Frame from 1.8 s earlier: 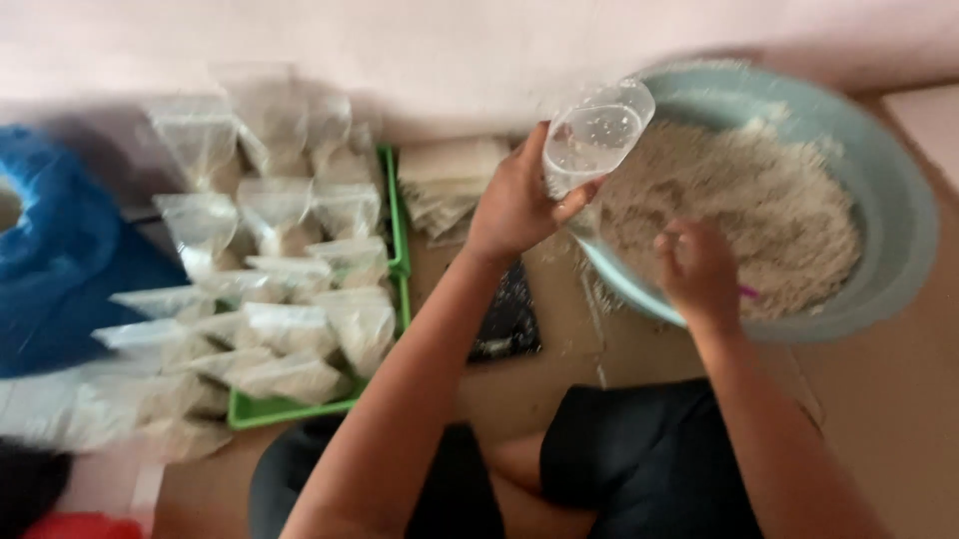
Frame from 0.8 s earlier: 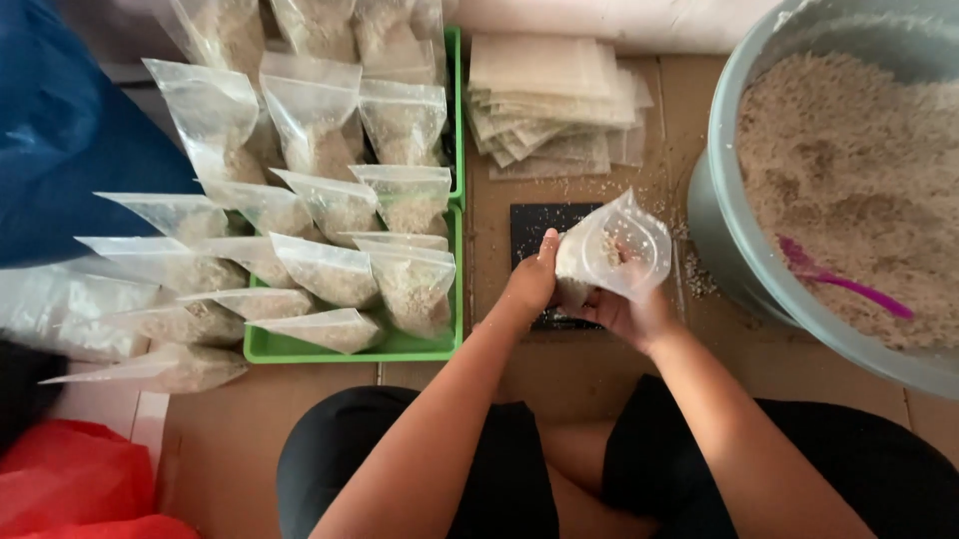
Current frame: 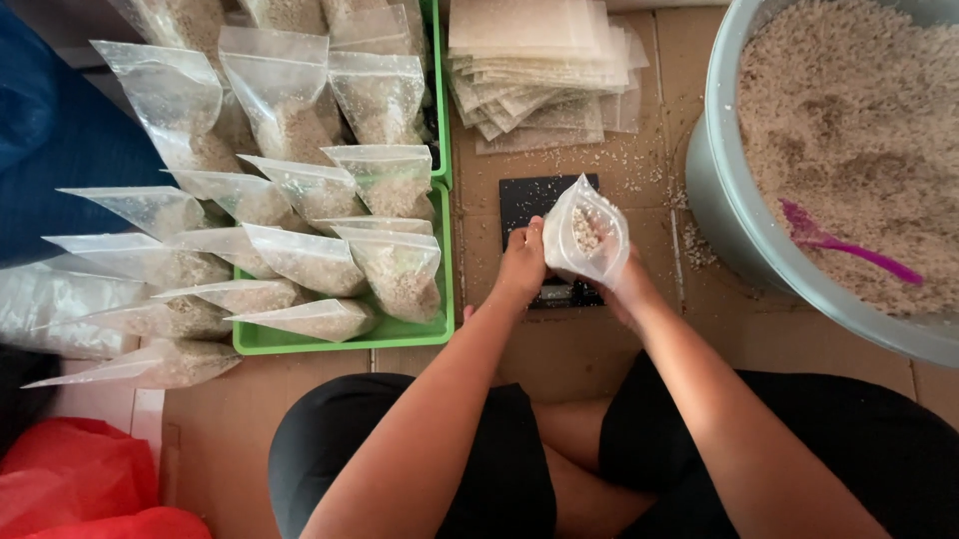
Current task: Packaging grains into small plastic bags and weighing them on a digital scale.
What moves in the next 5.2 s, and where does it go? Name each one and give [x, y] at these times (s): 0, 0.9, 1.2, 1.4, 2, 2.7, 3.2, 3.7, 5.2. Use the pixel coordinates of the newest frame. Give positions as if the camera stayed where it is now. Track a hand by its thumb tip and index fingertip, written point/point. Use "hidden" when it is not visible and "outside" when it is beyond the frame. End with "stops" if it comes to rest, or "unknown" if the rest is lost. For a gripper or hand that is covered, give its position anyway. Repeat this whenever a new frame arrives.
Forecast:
clear zip bag of grains: [581, 240] [575, 238] [576, 230] [570, 215] [579, 235] [572, 224] [578, 233] [576, 230] [570, 234]
left hand: [538, 220]/[542, 237] [536, 262]/[534, 224] [532, 264]/[527, 229] [528, 262]/[524, 226] [527, 258]/[524, 232] [526, 261]/[519, 236] [540, 266]/[545, 221] [535, 267]/[533, 227] [543, 295]/[537, 198]
right hand: [596, 222]/[580, 219] [587, 255]/[594, 229] [593, 250]/[594, 234] [596, 249]/[596, 217] [578, 261]/[593, 241] [588, 262]/[595, 239] [579, 260]/[596, 246] [577, 259]/[587, 241] [580, 287]/[597, 209]

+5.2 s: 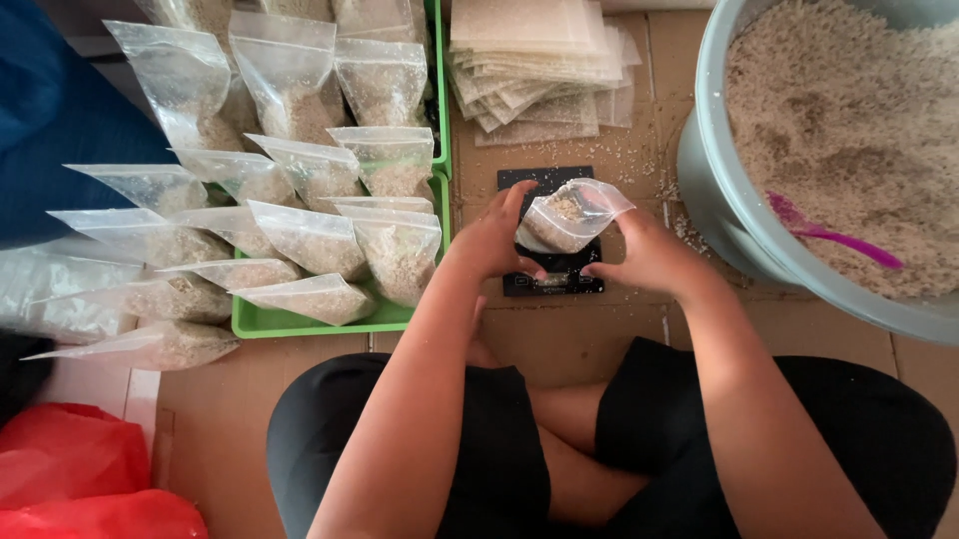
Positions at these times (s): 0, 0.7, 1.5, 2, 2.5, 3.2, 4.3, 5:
clear zip bag of grains: [568, 217] [564, 215] [586, 213] [709, 136] [740, 101] [705, 103] [783, 106] [556, 177]
left hand: [541, 278]/[535, 184] [577, 284]/[500, 205] [605, 247]/[573, 177] [715, 169]/[725, 92] [746, 104]/[769, 87] [757, 93]/[751, 90] [777, 154]/[802, 54] [578, 213]/[533, 170]
right hand: [578, 266]/[594, 192] [607, 236]/[607, 208] [675, 257]/[698, 252] [642, 326]/[656, 326] [657, 330]/[666, 324] [663, 329]/[665, 321] [637, 313]/[648, 309] [562, 261]/[581, 199]

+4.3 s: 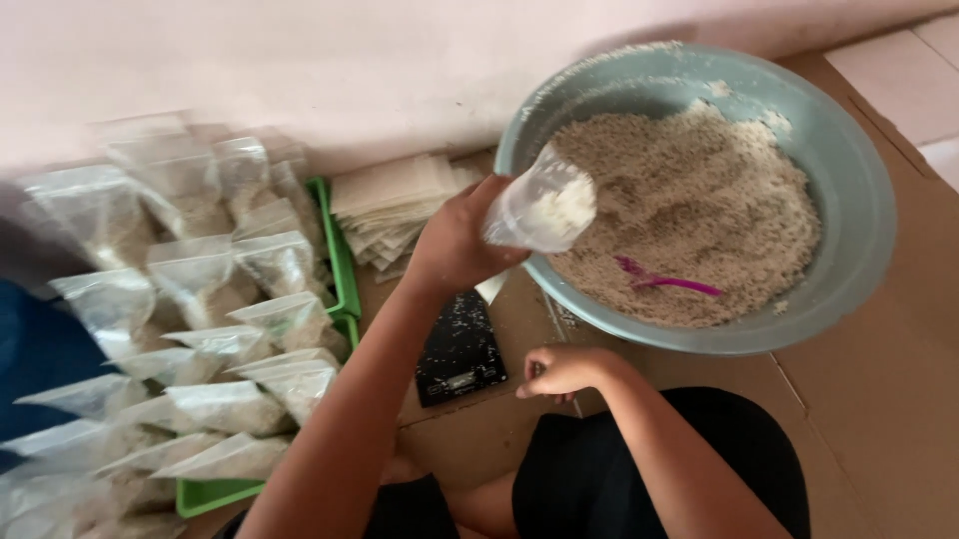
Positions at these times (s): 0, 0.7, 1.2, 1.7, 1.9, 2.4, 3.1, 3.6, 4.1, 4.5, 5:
clear zip bag of grains: [532, 217] [421, 298] [444, 313] [443, 315] [443, 314] [443, 314] [424, 321] [440, 330] [448, 336] [457, 336] [455, 334]
left hand: [528, 254]/[516, 188] [438, 324]/[396, 299] [447, 367]/[412, 310] [424, 367]/[411, 317] [429, 378]/[409, 340] [430, 380]/[405, 336] [401, 337]/[396, 306] [407, 326]/[404, 327] [422, 338]/[414, 329] [438, 326]/[429, 333] [449, 354]/[402, 315]
right hand: [513, 393]/[533, 385] [437, 366]/[447, 309] [437, 344]/[452, 325] [471, 339]/[468, 295] [502, 347]/[497, 319] [495, 349]/[494, 325] [455, 329]/[444, 309] [471, 332]/[461, 303] [476, 321]/[472, 321] stops

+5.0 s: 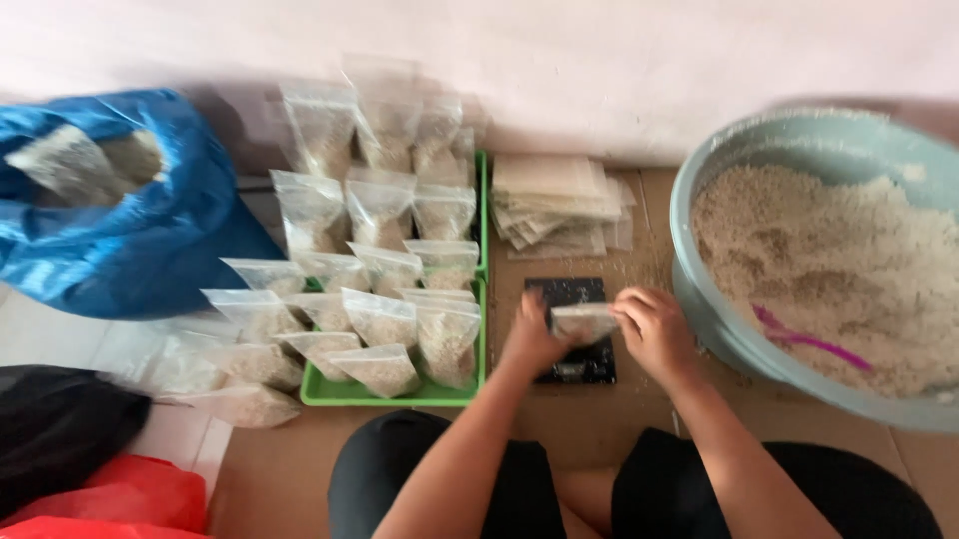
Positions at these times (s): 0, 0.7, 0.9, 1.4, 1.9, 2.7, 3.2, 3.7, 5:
clear zip bag of grains: [583, 323] [509, 285] [410, 258] [318, 154] [344, 175] [349, 184] [355, 189] [341, 200] [341, 200]
left hand: [583, 338]/[543, 291] [523, 315]/[453, 283] [434, 295]/[367, 257] [339, 176]/[275, 169] [365, 198]/[287, 193] [359, 205]/[306, 203] [373, 181]/[308, 172] [580, 373]/[555, 356] [607, 302]/[555, 223]
right hand: [614, 312]/[614, 312] [577, 311]/[581, 274] [695, 276]/[709, 245] [726, 288]/[752, 263] [719, 296]/[746, 273] [701, 287]/[732, 277] [693, 286]/[718, 271] [597, 348]/[600, 326] [642, 242]/[641, 236]

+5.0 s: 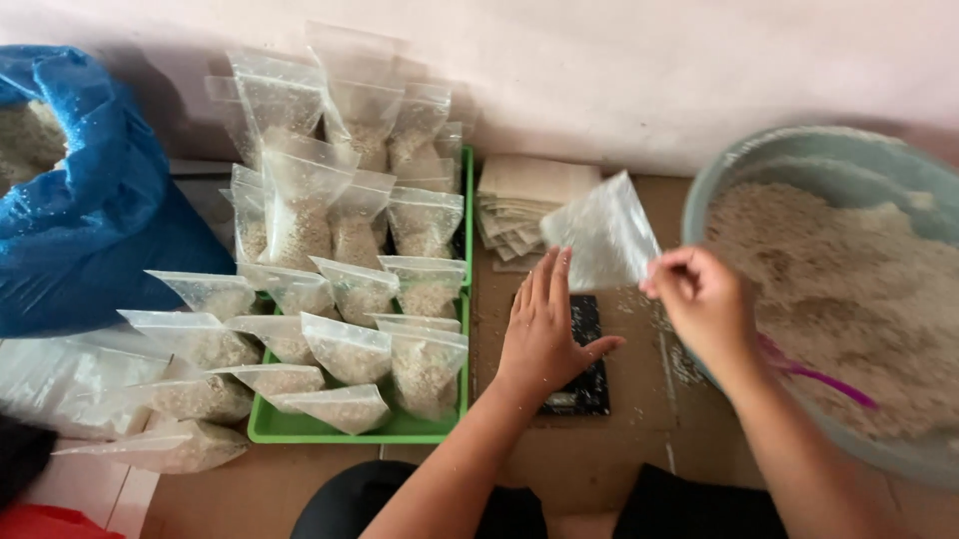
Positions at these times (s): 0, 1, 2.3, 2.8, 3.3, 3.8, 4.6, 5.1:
clear zip bag: [602, 237] [696, 362] [601, 315] [598, 321] [595, 319] [602, 332] [657, 357] [643, 342]
magenta plastic scoop: [806, 371] [806, 371] [806, 371] [806, 371] [806, 371] [806, 371] [806, 371] [785, 364]
left hand: [621, 345]/[563, 248] [720, 436]/[657, 287] [640, 333]/[584, 305] [605, 338]/[593, 337] [600, 346]/[589, 346] [593, 352]/[579, 355] [679, 404]/[652, 289] [668, 365]/[645, 295]
right hand: [660, 273]/[659, 267] [730, 379]/[709, 367] [645, 334]/[643, 337] [617, 349]/[615, 347] [608, 364]/[608, 350] [632, 348]/[631, 334] [670, 360]/[675, 353] [822, 361]/[827, 358]

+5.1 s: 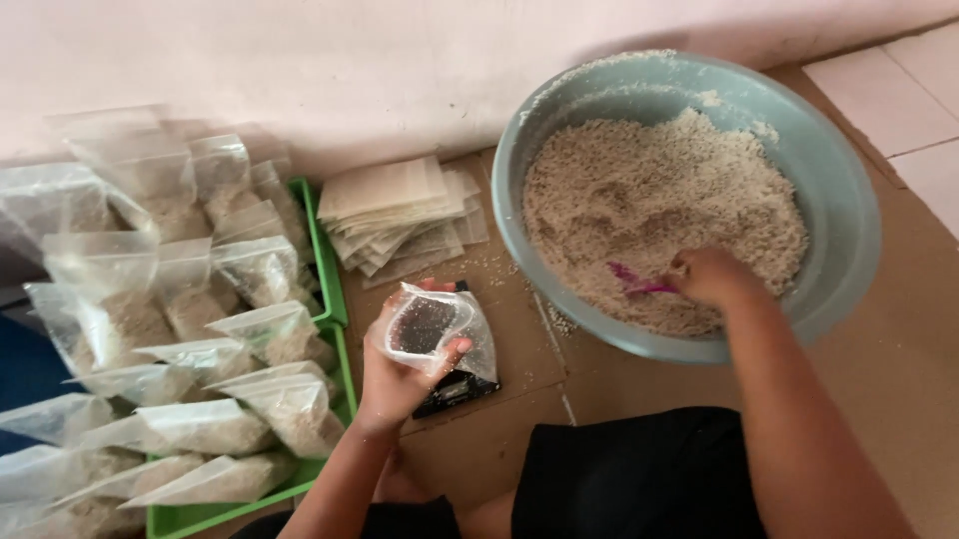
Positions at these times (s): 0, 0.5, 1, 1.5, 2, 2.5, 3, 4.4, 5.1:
clear zip bag: [439, 331] [598, 197] [597, 196] [584, 186] [607, 194] [607, 203] stops
magenta plastic scoop: [647, 284] [637, 284] [641, 293] [645, 284] [727, 167] [678, 159] [676, 147] [656, 255] [709, 143]
left hand: [468, 344]/[428, 286] [625, 219]/[581, 176] [623, 227]/[578, 174] [619, 216]/[571, 167] [629, 236]/[580, 169] [632, 238]/[578, 179] [627, 236]/[580, 184] [630, 235]/[586, 177] [632, 245]/[585, 178]
right hand: [669, 273]/[679, 266] [657, 294]/[661, 290] [641, 288]/[657, 301] [652, 272]/[659, 293] [772, 171]/[769, 190] [713, 136]/[764, 174] [718, 134]/[759, 154] [669, 243]/[675, 260] [754, 131]/[771, 158]

